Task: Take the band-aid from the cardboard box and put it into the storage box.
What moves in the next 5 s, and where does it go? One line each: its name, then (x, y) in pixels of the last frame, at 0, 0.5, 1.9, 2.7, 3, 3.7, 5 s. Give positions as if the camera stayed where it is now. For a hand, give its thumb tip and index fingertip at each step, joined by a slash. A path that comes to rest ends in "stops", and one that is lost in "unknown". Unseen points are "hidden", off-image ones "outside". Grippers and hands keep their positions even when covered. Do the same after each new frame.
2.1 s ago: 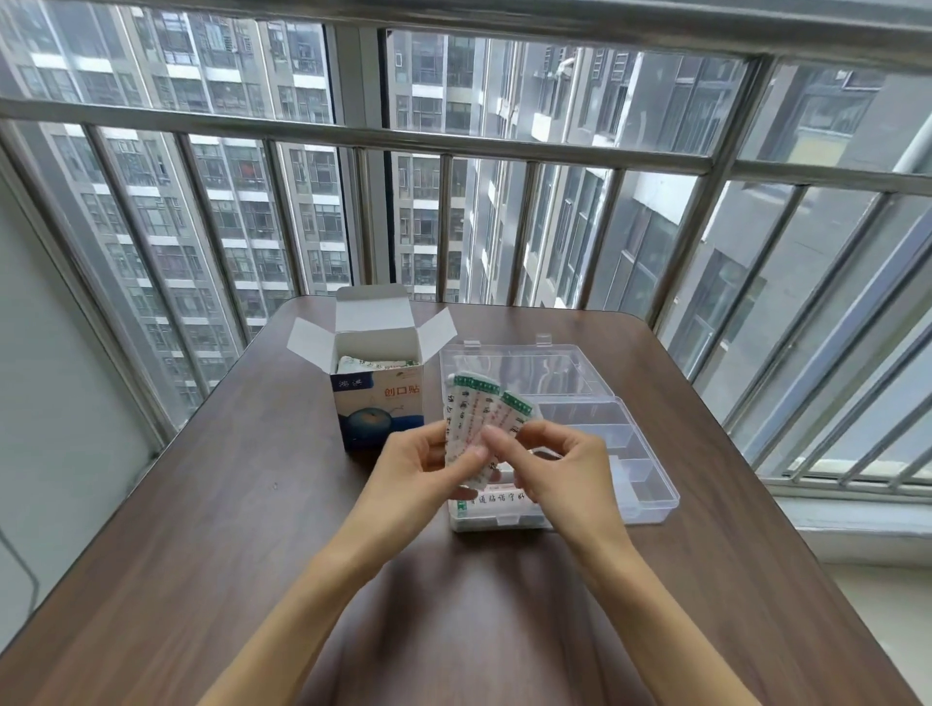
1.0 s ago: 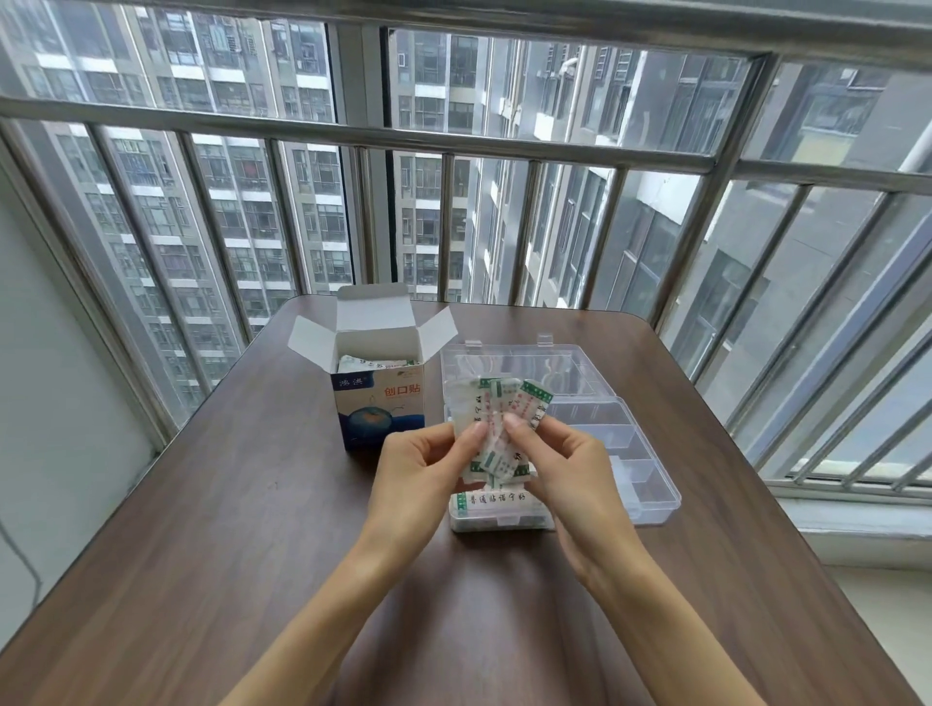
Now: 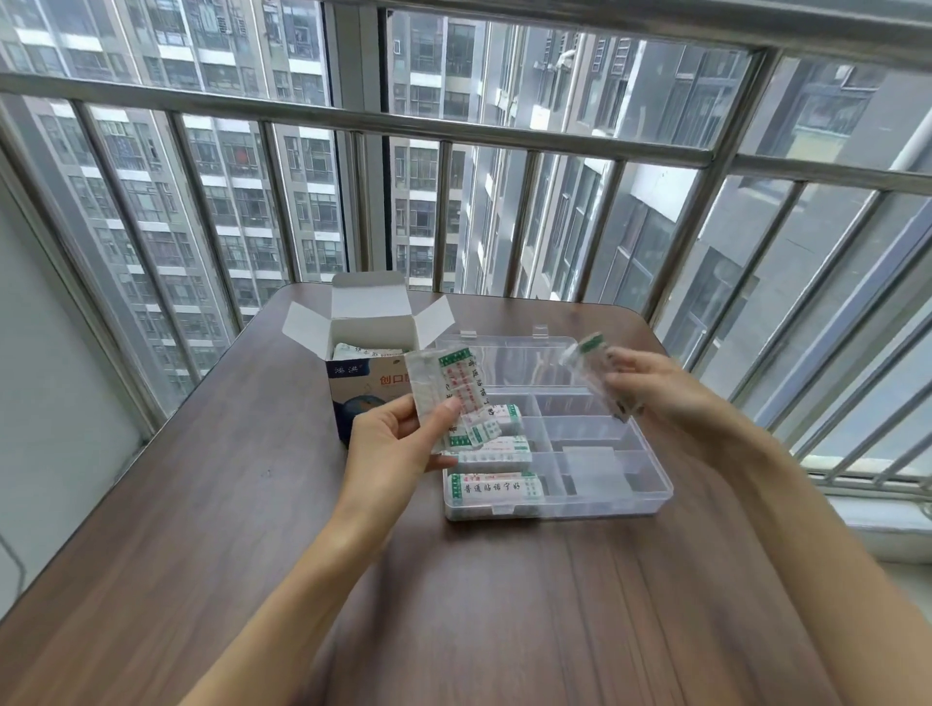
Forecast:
green and white wrapped band-aid: (600, 376) (582, 387) (580, 428) (580, 428) (580, 428) hidden hidden
green and white wrapped band-aid: (466, 390) (478, 394) (494, 389) (588, 334) (588, 402) (582, 422) (582, 422)
green and white wrapped band-aid: (427, 389) (439, 391) (456, 385) (536, 336) (513, 337) (544, 374) (574, 377)
left hand: (457, 399)/(465, 388) (462, 405)/(470, 392) (480, 394)/(488, 385) (540, 343)/(555, 342) (507, 340)/(525, 345) (536, 384)/(553, 373) (562, 359)/(557, 380)
right hand: (604, 382)/(573, 364) (581, 389)/(555, 371) (586, 391)/(558, 398) (583, 338)/(576, 332) (583, 399)/(575, 399) (585, 374)/(560, 335) (586, 370)/(580, 362)

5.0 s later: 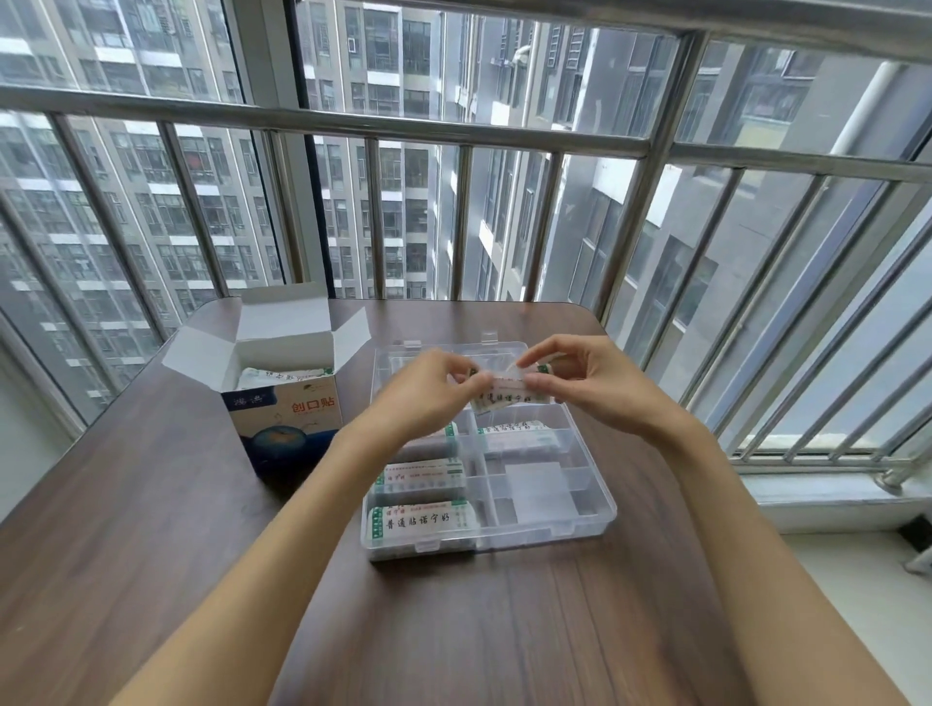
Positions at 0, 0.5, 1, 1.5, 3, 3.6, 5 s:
green and white wrapped band-aid: (507, 390) (520, 420) (519, 436) (524, 437) (512, 442) stops
left hand: (496, 369)/(494, 391) (506, 396)/(493, 403) (486, 412)/(482, 413) (496, 419)/(496, 419) (484, 350)/(469, 353) (228, 380)/(226, 362) (179, 340)/(151, 316)
right hand: (522, 380)/(516, 370) (534, 413)/(533, 412) (520, 420)/(512, 418) (513, 423)/(507, 423) (509, 389)/(524, 384) (295, 377)/(289, 383) (284, 296)/(287, 289)

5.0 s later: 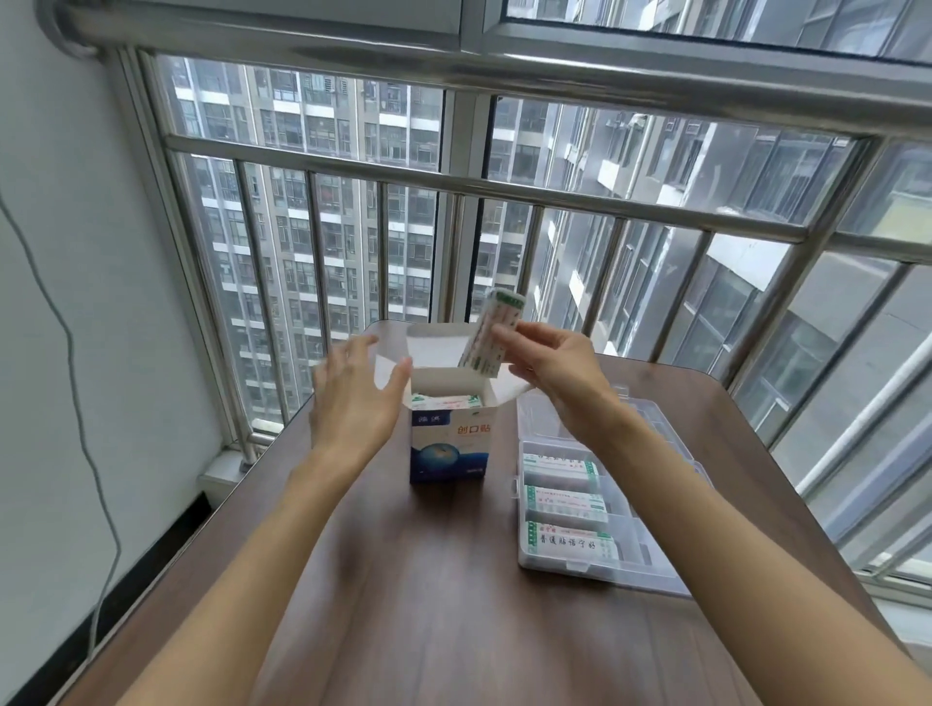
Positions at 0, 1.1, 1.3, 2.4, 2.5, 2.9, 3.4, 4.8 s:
green and white wrapped band-aid: (494, 330) (685, 432) (690, 433) (662, 521) stops
green and white wrapped band-aid: hidden (662, 420) (660, 420) (620, 416) (623, 418) (654, 433) (664, 432) (678, 461)
green and white wrapped band-aid: hidden (645, 416) (636, 412) (598, 405) (600, 408) (621, 421) (628, 413) (599, 398)
left hand: (406, 355)/(381, 333) (657, 436)/(679, 436) (645, 432)/(669, 430) (605, 420)/(617, 418) (607, 425)/(617, 421) (637, 440)/(645, 438) (635, 428)/(653, 425) (594, 402)/(620, 405)
right hand: (494, 334)/(492, 329) (666, 431)/(659, 428) (675, 431)/(663, 429) (682, 497)/(640, 507) (682, 502)/(638, 507) (647, 429)/(640, 436) (651, 426)/(645, 429) (684, 466)/(680, 441)

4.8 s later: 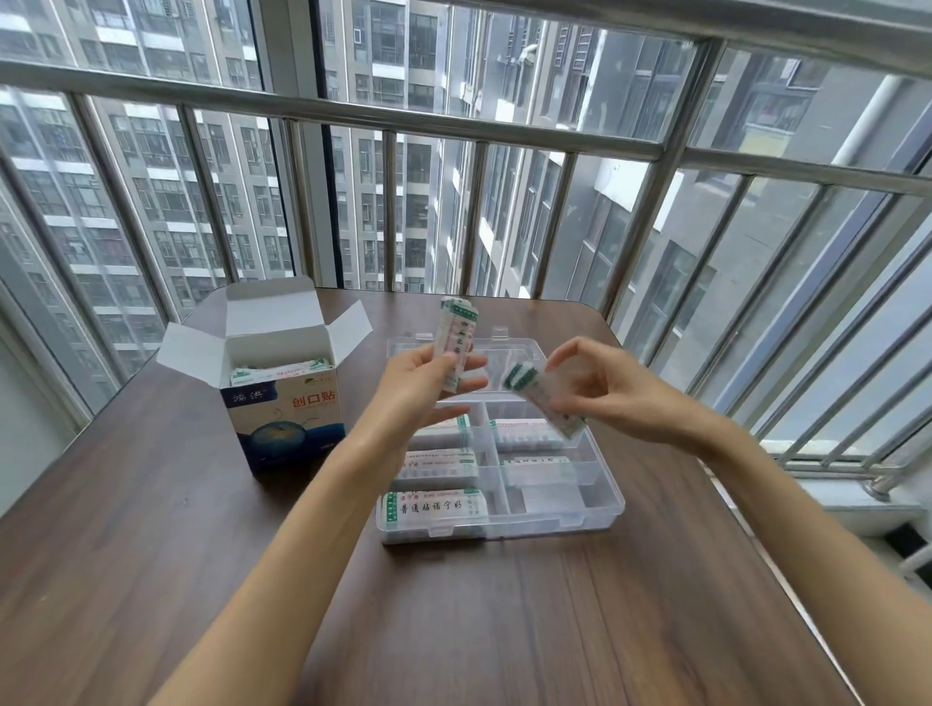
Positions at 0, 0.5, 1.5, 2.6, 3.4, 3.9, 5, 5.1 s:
green and white wrapped band-aid: (543, 399) (533, 457) (550, 466) hidden hidden hidden hidden hidden
green and white wrapped band-aid: (453, 344) (461, 352) (551, 440) (541, 467) stops
left hand: (452, 349)/(478, 349) (455, 358)/(480, 355) (547, 439)/(542, 432) (521, 449)/(509, 443) (517, 444)/(513, 439) (503, 384)/(500, 389) (215, 363)/(229, 416) (217, 359)/(232, 407)
right hand: (550, 403)/(546, 377) (533, 451)/(514, 454) (549, 426)/(540, 418) (576, 454)/(595, 459) (545, 451)/(548, 445) (546, 419)/(552, 423) (299, 405)/(290, 408) (293, 418)/(289, 417)

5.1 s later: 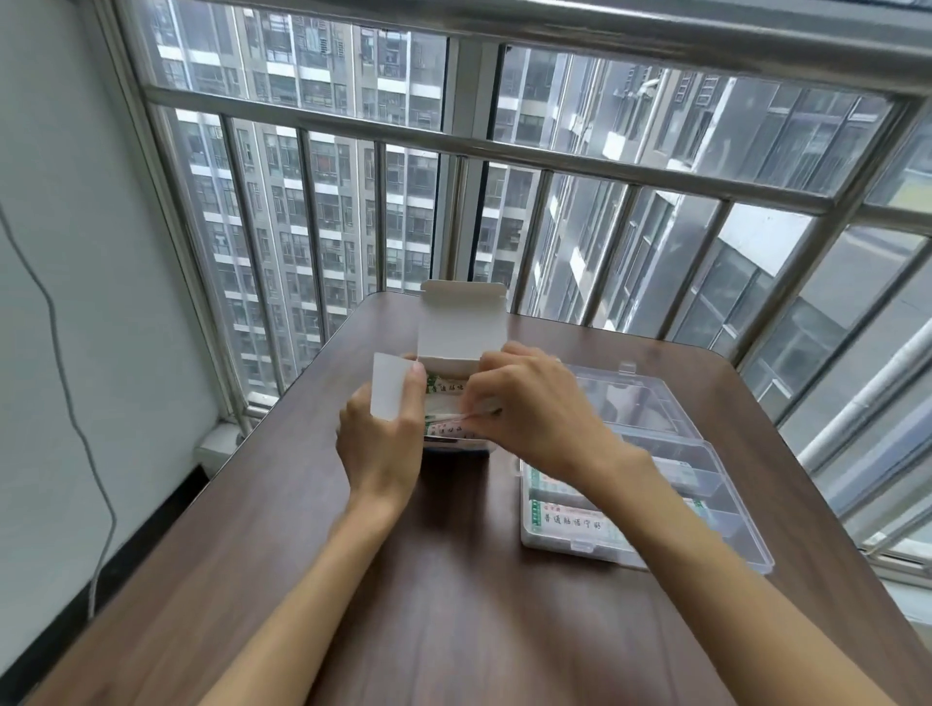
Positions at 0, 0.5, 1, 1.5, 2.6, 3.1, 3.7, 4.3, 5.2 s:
small bunch of wrapped band-aids: hidden (462, 337) (680, 402) (708, 445) (720, 447) (752, 440) (742, 439) (703, 467) (670, 495)
small bunch of wrapped band-aids: hidden hidden (665, 405) (683, 444) (666, 430) (664, 425) (676, 433) (611, 394) (614, 405)
left hand: (413, 359)/(421, 401) (412, 362)/(429, 377) (540, 365)/(549, 410) (701, 426)/(719, 452) (705, 441)/(703, 420) (704, 445)/(690, 416) (688, 430)/(707, 425) (622, 397)/(636, 384) (609, 402)/(632, 394)
right hand: (463, 419)/(462, 417) (468, 340)/(463, 334) (689, 411)/(652, 392) (700, 443)/(689, 437) (709, 442)/(709, 432) (742, 436)/(724, 434) (739, 442)/(749, 420) (703, 460)/(682, 445) (660, 478)/(655, 469)

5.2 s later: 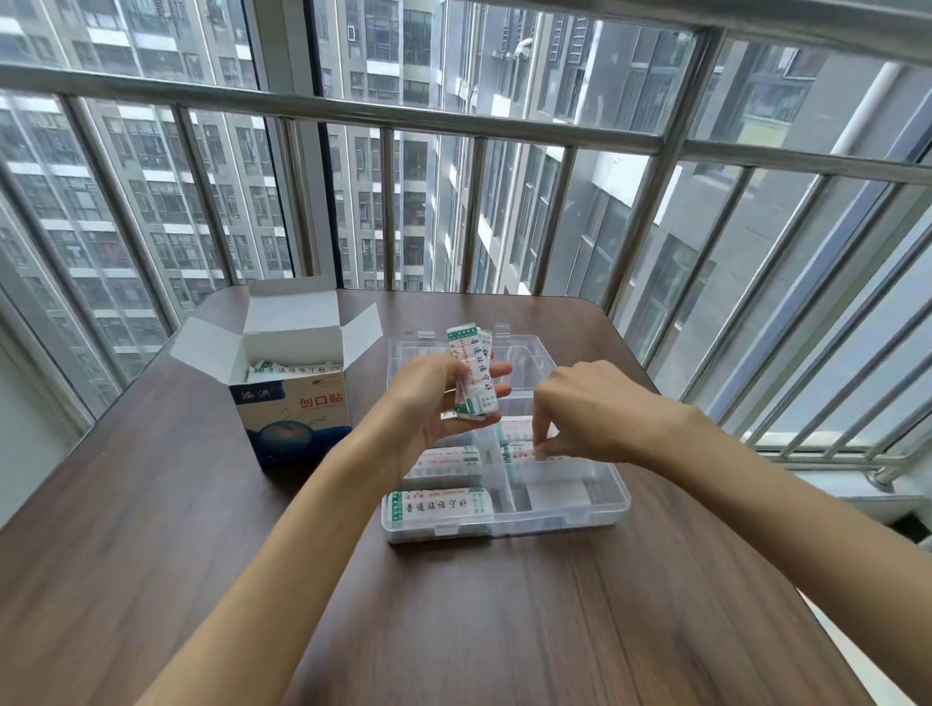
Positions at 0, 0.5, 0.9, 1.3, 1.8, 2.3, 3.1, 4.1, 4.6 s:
small bunch of wrapped band-aids: (472, 371) (480, 375) (494, 361) (557, 403) (541, 450) (543, 450) (547, 459) (539, 453) (546, 451)
left hand: (463, 369)/(490, 357) (477, 373)/(500, 363) (501, 362)/(520, 356) (489, 361)/(488, 337) (526, 407)/(534, 409) (528, 435)/(526, 429) (523, 443)/(528, 446) (516, 447)/(519, 448) (525, 441)/(531, 439)
right hand: (527, 437)/(524, 428) (527, 455)/(530, 443) (503, 368)/(499, 377) (580, 412)/(561, 393) (548, 447)/(539, 444) (544, 445)/(535, 438) (570, 439)/(591, 443) (562, 443)/(587, 434) (556, 446)/(560, 440)

